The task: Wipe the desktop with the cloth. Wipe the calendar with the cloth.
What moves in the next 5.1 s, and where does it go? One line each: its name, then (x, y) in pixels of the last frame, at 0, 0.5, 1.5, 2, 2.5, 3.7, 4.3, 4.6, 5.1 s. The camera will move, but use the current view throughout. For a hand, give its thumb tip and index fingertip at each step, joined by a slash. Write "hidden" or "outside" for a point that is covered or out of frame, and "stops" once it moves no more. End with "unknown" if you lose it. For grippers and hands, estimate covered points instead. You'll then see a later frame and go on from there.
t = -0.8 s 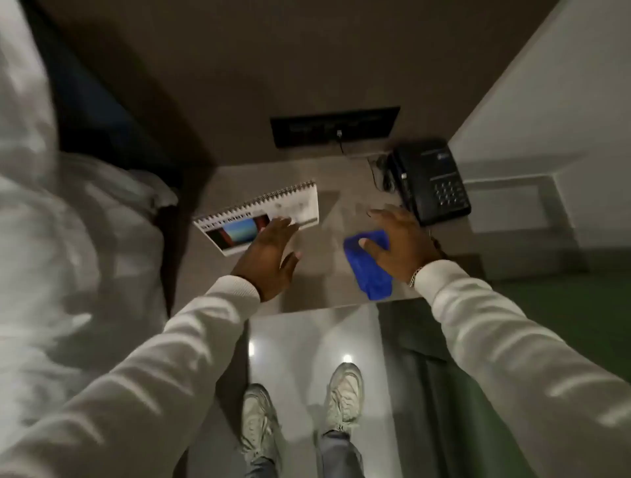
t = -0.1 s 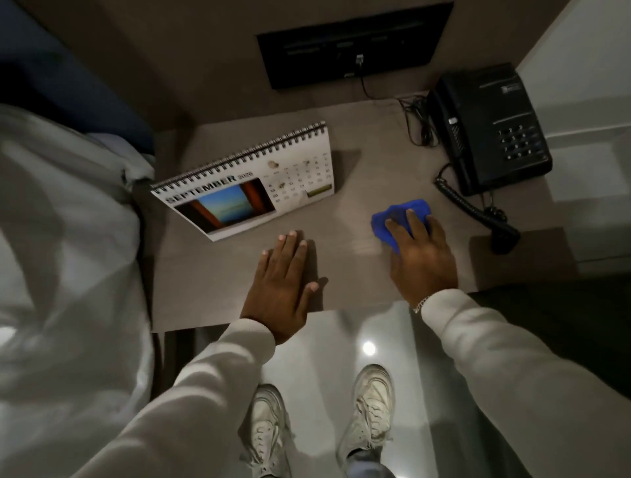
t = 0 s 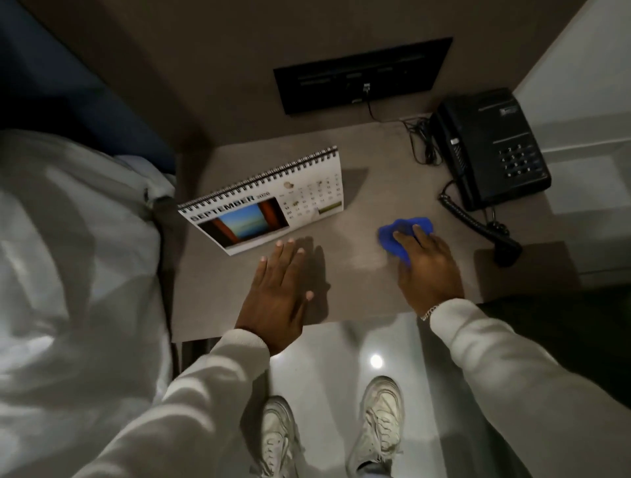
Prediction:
blue cloth: (404, 238) (347, 239) (284, 216) (276, 213) (274, 217) (323, 197) (313, 207) (256, 246) (388, 252)
left hand: (313, 291)/(302, 246) (260, 209)/(242, 137) (270, 224)/(301, 157) (269, 224)/(300, 158) (269, 224)/(299, 157) (270, 226)/(302, 161) (268, 221)/(298, 160) (270, 221)/(299, 159) (302, 269)/(304, 212)
right hand: (405, 263)/(400, 234) (351, 230)/(366, 208) (261, 221)/(292, 207) (252, 220)/(279, 203) (251, 219)/(277, 201) (303, 200)/(329, 189) (299, 211)/(327, 201) (257, 237)/(266, 217) (387, 279)/(386, 248)

